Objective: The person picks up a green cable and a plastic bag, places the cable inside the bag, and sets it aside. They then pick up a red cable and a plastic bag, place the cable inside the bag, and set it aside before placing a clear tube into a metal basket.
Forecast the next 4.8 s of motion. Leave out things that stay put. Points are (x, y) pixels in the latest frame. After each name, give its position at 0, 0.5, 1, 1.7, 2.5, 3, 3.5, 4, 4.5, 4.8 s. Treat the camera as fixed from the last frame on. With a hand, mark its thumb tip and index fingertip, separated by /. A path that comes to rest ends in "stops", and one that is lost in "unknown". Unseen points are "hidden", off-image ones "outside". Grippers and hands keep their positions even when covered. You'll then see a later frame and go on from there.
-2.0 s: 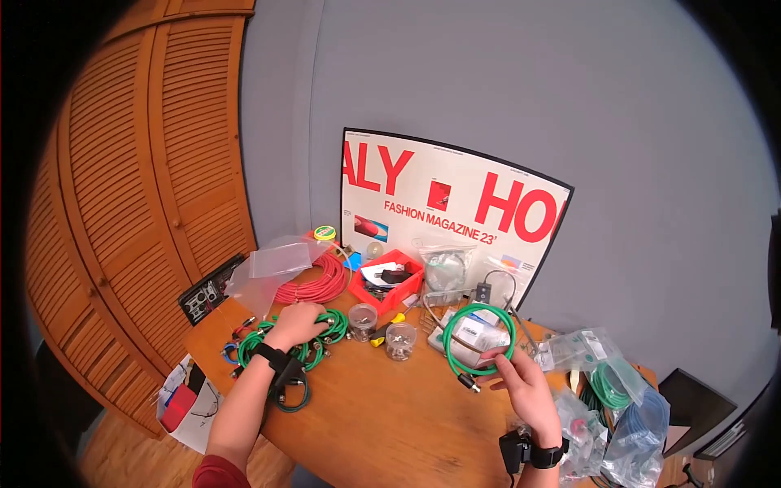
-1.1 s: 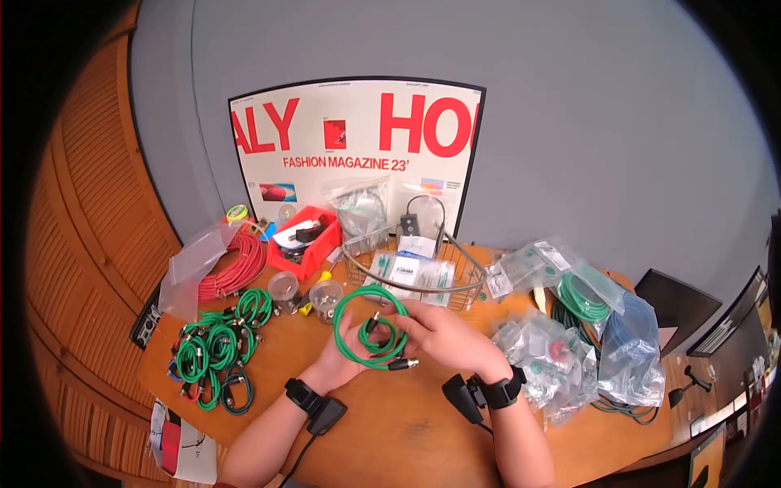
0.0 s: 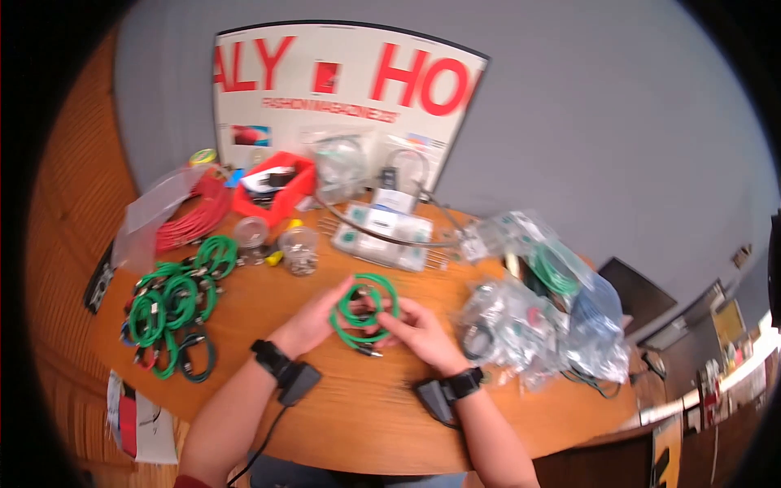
large green coiled cable: (365, 314) (366, 313) (374, 323) (377, 331) (377, 331) (377, 331) (377, 331) (376, 321) (397, 290) (398, 285)
clear plastic bag with white label: (383, 224) (383, 224) (394, 227) (382, 209) (364, 277) (372, 299) (372, 323) (315, 265) (323, 247) (329, 249)
left hand: (347, 276)/(372, 294) (347, 279)/(364, 288) (391, 231)/(399, 215) (390, 190)/(390, 184) (339, 275)/(342, 266) (358, 307)/(357, 284) (377, 329)/(376, 290) (294, 257)/(333, 257) (285, 250)/(338, 256) (286, 253)/(327, 249)
right hand: (382, 317)/(372, 306) (385, 312)/(375, 311) (397, 311)/(396, 320) (407, 305)/(411, 295) (412, 296)/(403, 295) (402, 298)/(404, 311) (397, 305)/(402, 325) (380, 353)/(377, 321) (399, 308)/(397, 293) (408, 298)/(401, 286)

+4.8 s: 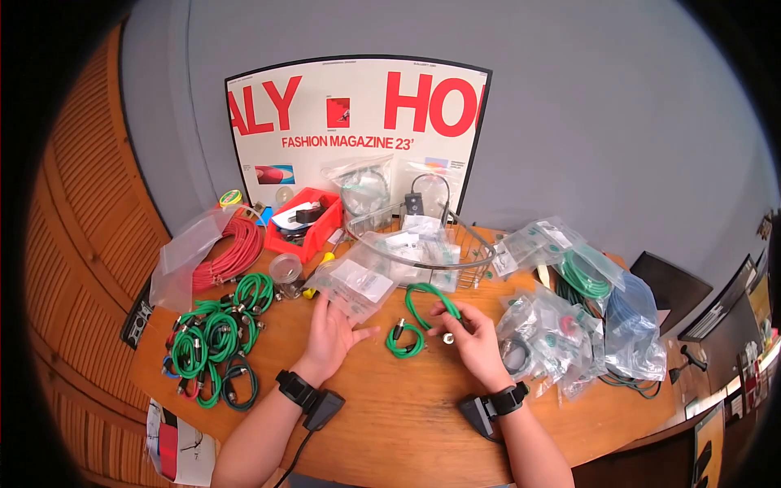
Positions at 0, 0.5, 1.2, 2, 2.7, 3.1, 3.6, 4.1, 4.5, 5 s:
large green coiled cable: (432, 307) (442, 308) (450, 302) (419, 330) (403, 332) (385, 361) (385, 343) (373, 331) (375, 333) (373, 325)
clear plastic bag with white label: (362, 278) (364, 282) (376, 348) (375, 330) (389, 336) (374, 352) (380, 332) (368, 322) (376, 323) (371, 314)
left hand: (321, 286)/(360, 280) (374, 322)/(359, 289) (356, 303)/(362, 301) (336, 294)/(345, 285) (367, 316)/(366, 285) (366, 316)/(369, 291) (374, 320)/(388, 309) (354, 309)/(372, 303) (357, 299)/(388, 294) (353, 303)/(375, 290)
right hand: (442, 319)/(434, 309) (449, 320)/(457, 294) (474, 312)/(475, 283) (442, 329)/(430, 299) (433, 329)/(436, 301) (411, 346)/(411, 336) (413, 331)/(416, 321) (417, 337)/(418, 314) (427, 328)/(423, 312) (426, 333)/(421, 318)

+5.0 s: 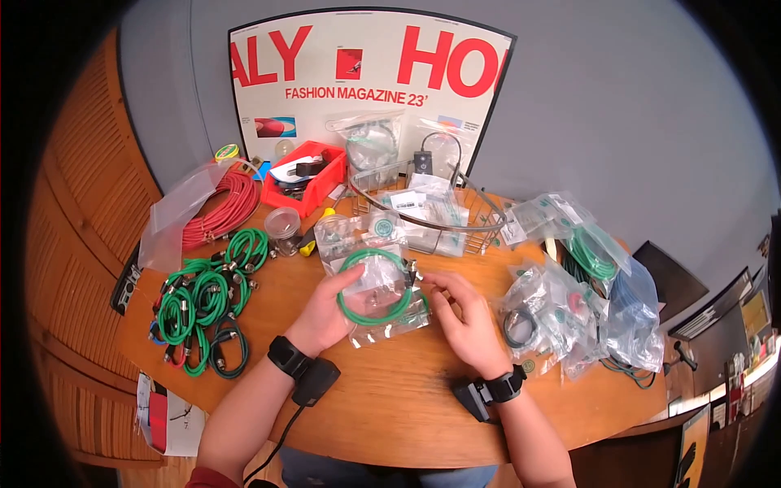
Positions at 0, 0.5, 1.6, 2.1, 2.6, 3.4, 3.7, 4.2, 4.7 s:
large green coiled cable: (375, 287) (389, 290) (584, 312) (581, 303) stops
small green coiled cable: (410, 306) (410, 306) (410, 306) (410, 304) (419, 298) (418, 284) (437, 280) (441, 284) (444, 283)
clear plastic bag with white label: (372, 276) (380, 279) (579, 302) stops
clear plastic bag with white label: (412, 205) (412, 205) (412, 205) (412, 205) (424, 200) (429, 166) (398, 185) (399, 258) (407, 270)
left hand: (357, 261)/(380, 249) (364, 267)/(391, 256) (371, 274)/(384, 268) (286, 236)/(289, 231) (409, 202)/(414, 186) (416, 160)/(409, 161) (372, 207)/(373, 209) (370, 280)/(374, 279) (379, 293)/(381, 287)
right hand: (434, 298)/(429, 282) (419, 300)/(436, 273) (579, 334)/(584, 308) (430, 321)/(414, 305) (435, 320)/(433, 300) (448, 310)/(451, 299) (455, 295)/(466, 285) (456, 288)/(444, 281) (462, 281)/(443, 287)

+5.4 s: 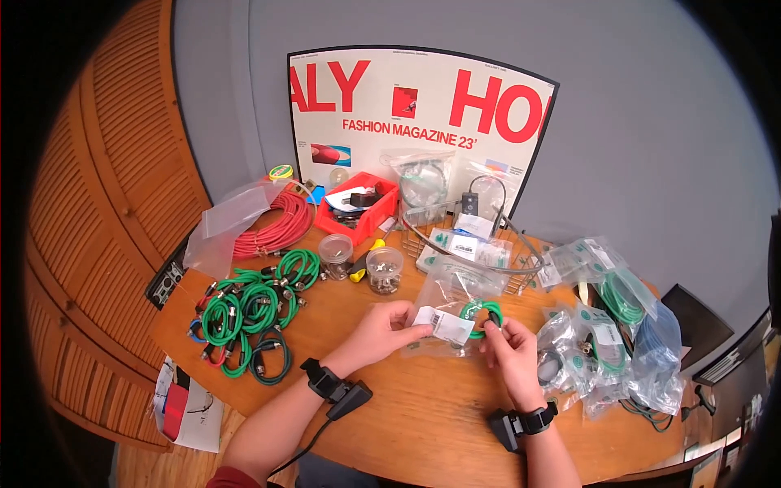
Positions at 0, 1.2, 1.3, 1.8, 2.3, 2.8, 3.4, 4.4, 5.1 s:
small green coiled cable: (481, 320) (459, 350) (462, 353) (455, 334) (431, 333) (425, 324) (419, 330) (603, 353) (596, 347)
clear plastic bag with white label: (450, 310) (444, 333) (444, 333) (447, 336) (449, 336) (451, 322) (430, 327) (600, 344) (592, 340)
left hand: (425, 331)/(428, 325) (433, 340)/(439, 320) (435, 343)/(443, 322) (439, 353)/(443, 341) (441, 352)/(451, 334) (434, 335)/(445, 316) (430, 334)/(440, 316) (443, 339)/(453, 332) (442, 342)/(453, 336)
right hand: (491, 322)/(483, 333) (469, 339)/(462, 339) (471, 340)/(462, 340) (475, 340)/(466, 330) (476, 357)/(469, 324) (479, 344)/(485, 308) (464, 342)/(468, 319) (610, 372)/(616, 361) (595, 364)/(602, 355)

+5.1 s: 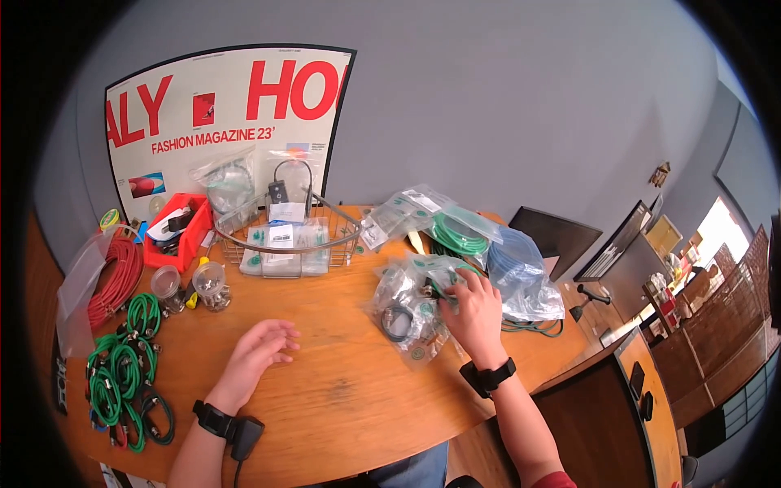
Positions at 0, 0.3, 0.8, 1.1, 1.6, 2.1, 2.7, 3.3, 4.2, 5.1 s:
medium green coiled cable: (143, 315) (143, 315) (143, 315) (143, 315) (143, 315) (142, 315) (142, 316) (121, 290) (281, 311) (310, 307)
clear plastic bag with white label: (282, 239) (282, 239) (282, 239) (282, 239) (282, 239) (282, 239) (282, 239) (282, 239) (295, 237) (247, 281)
left hand: (280, 337)/(290, 327) (281, 338)/(291, 329) (282, 338)/(293, 329) (283, 336)/(292, 329) (283, 336)/(293, 327) (188, 300)/(185, 274) (146, 320)/(139, 306) (117, 288)/(115, 273) (289, 233)/(288, 223) (230, 303)/(225, 299)
right hand: (446, 304)/(451, 293) (456, 292)/(460, 287) (450, 307)/(454, 297) (452, 301)/(453, 291) (416, 310)/(418, 290) (309, 311)/(296, 306) (328, 303)/(316, 305) (329, 306)/(316, 304) (320, 302)/(303, 310) (333, 298)/(314, 303)

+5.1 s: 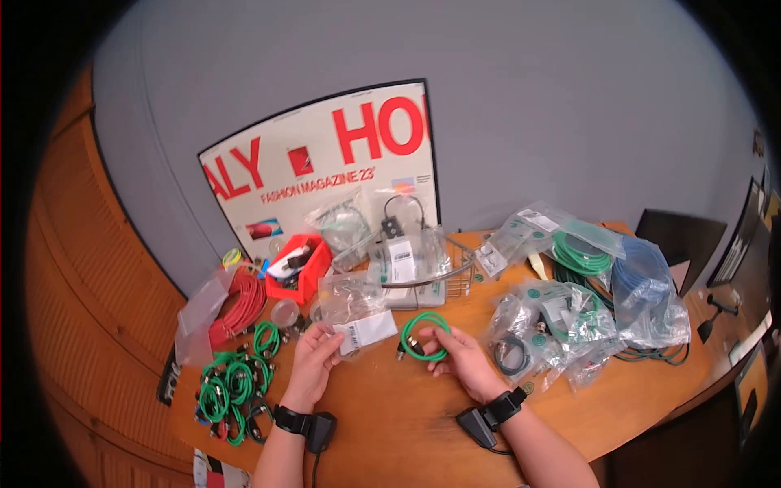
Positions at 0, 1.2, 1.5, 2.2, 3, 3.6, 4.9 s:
medium green coiled cable: (425, 337) (415, 361) (412, 338) (396, 340) (387, 339) (351, 351) (358, 357)
clear plastic bag with white label: (358, 315) (391, 351) (397, 345) (399, 348) (403, 350) (375, 351) (378, 369)
left hand: (338, 334)/(334, 331) (360, 352)/(366, 339) (373, 357)/(380, 337) (372, 358)/(377, 334) (381, 367)/(390, 348) (362, 358)/(371, 339) (358, 351)/(376, 352)
right hand: (440, 331)/(422, 336) (422, 351)/(406, 368) (413, 361)/(414, 346) (413, 368)/(408, 338) (426, 349)/(422, 323) (402, 372)/(399, 328) (400, 373)/(402, 367)

